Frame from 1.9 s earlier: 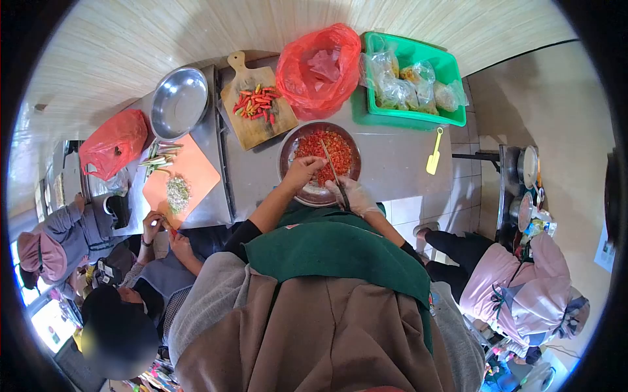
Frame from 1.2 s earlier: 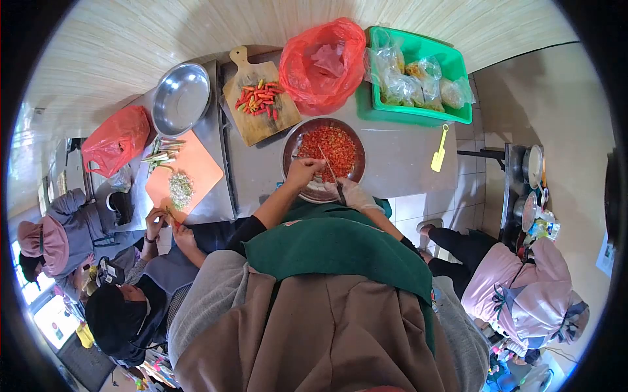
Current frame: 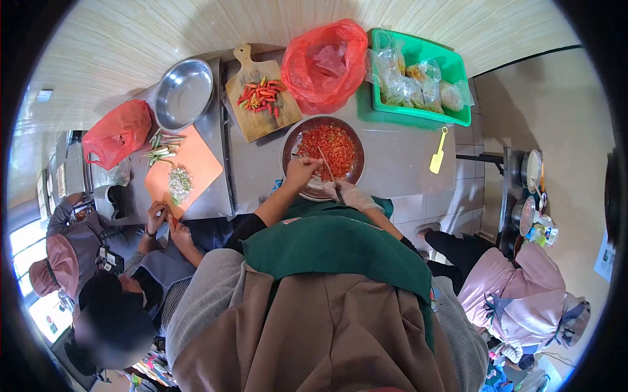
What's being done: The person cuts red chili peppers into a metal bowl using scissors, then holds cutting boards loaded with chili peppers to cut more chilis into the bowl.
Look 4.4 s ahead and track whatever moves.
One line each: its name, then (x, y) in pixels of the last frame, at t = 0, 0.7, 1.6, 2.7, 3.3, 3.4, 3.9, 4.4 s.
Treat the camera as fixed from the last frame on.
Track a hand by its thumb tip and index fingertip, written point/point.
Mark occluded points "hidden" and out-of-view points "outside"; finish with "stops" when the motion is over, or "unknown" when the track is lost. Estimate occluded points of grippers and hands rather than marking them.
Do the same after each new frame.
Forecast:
black-handled scissors: (332, 175) (331, 174) (331, 175) (330, 178) (342, 170) (345, 170) (330, 171) (329, 175)
red chili pepper: hidden hidden hidden hidden hidden (267, 108) (321, 159) (319, 162)
left hand: (321, 160)/(320, 165) (323, 161)/(323, 165) (321, 162)/(323, 164) (321, 163)/(321, 168) (279, 114)/(273, 109) (280, 116)/(275, 112) (321, 159)/(321, 161) (318, 161)/(318, 163)

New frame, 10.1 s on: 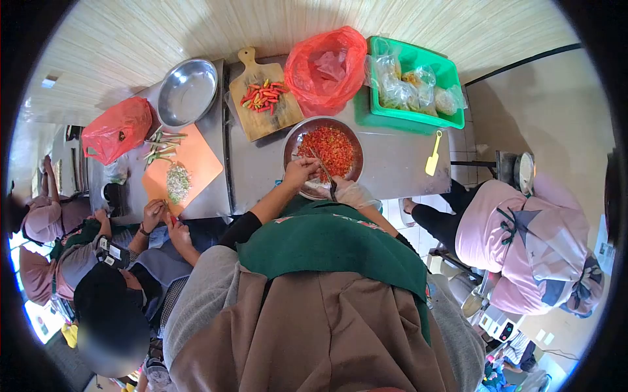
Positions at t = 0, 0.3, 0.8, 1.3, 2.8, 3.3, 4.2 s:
red chili pepper: hidden hidden (264, 104) (311, 143) (322, 164) stops
left hand: (317, 163)/(318, 162) (315, 166)/(317, 165) (276, 110)/(270, 107) (312, 142)/(313, 145) (321, 163)/(320, 164) stops

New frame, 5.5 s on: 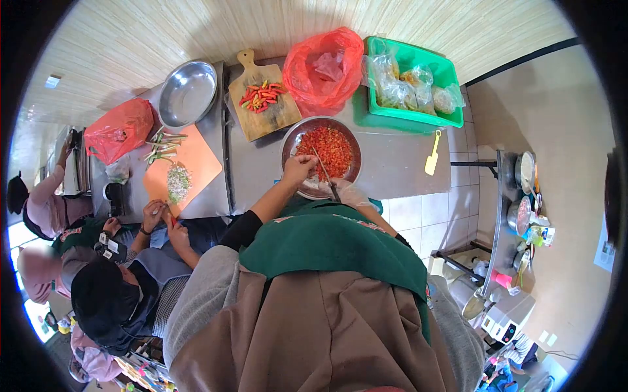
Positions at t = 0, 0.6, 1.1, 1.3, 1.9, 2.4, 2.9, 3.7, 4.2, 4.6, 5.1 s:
black-handled scissors: (327, 173) (326, 172) (327, 173) (329, 169) (355, 163) (352, 159) (346, 162) (349, 161) (347, 161) (347, 163) (358, 161)
left hand: (316, 158)/(317, 160) (315, 160)/(312, 157) (313, 161)/(306, 153) (311, 163)/(302, 149) (327, 153)/(319, 126) (338, 155)/(334, 133) (324, 143)/(325, 128) (321, 147)/(317, 124) (327, 154)/(313, 124) (305, 137)/(288, 105) (296, 137)/(277, 102)
right hand: (323, 187)/(331, 187) (324, 186)/(334, 185) (328, 188)/(337, 184) (329, 191)/(340, 185) (353, 175)/(361, 170) (347, 176)/(355, 171) (342, 181)/(348, 174) (343, 183)/(348, 175) (340, 183)/(346, 174) (340, 183)/(345, 178) (355, 175)/(362, 170)

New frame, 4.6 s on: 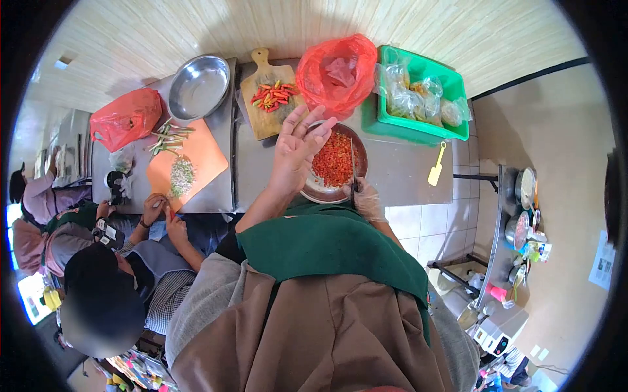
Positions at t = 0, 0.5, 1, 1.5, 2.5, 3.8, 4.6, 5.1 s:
black-handled scissors: (353, 169) (364, 167) (363, 162) stops
left hand: (321, 139)/(306, 105) (313, 137)/(296, 101) (311, 138)/(314, 120) (309, 134)/(315, 121) (300, 136)/(311, 134) (314, 140)/(321, 138) (312, 142)/(319, 140) (324, 151)/(314, 141)
right hand: (346, 188)/(351, 183) (362, 180)/(369, 176) (363, 177)/(371, 175) (364, 176)/(373, 174) (380, 196)/(401, 185) unknown

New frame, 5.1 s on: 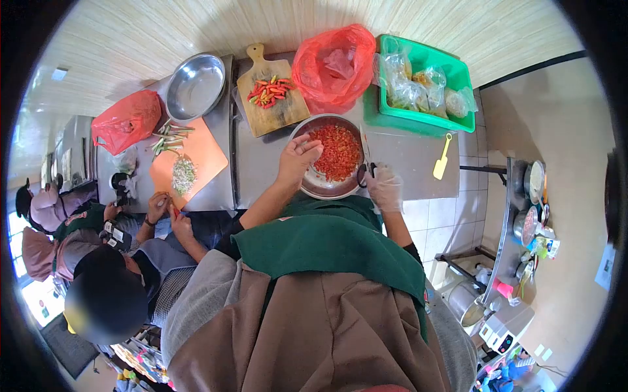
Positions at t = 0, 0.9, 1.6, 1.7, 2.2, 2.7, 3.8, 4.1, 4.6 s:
black-handled scissors: (365, 156) (357, 162) (338, 164) (336, 169) stops
red chili pepper: hidden (260, 74) (322, 148) (324, 151) (331, 164) (330, 164) stops
left hand: (319, 148)/(309, 137) (261, 80)/(261, 79) (322, 150)/(322, 149) (322, 152)/(322, 150) (330, 165)/(328, 166) (327, 163)/(327, 164) (324, 159)/(326, 158) stops
right hand: (369, 174)/(377, 169) (358, 192)/(362, 181) (339, 178)/(334, 182) (333, 181)/(333, 186) (333, 186)/(338, 185) stops

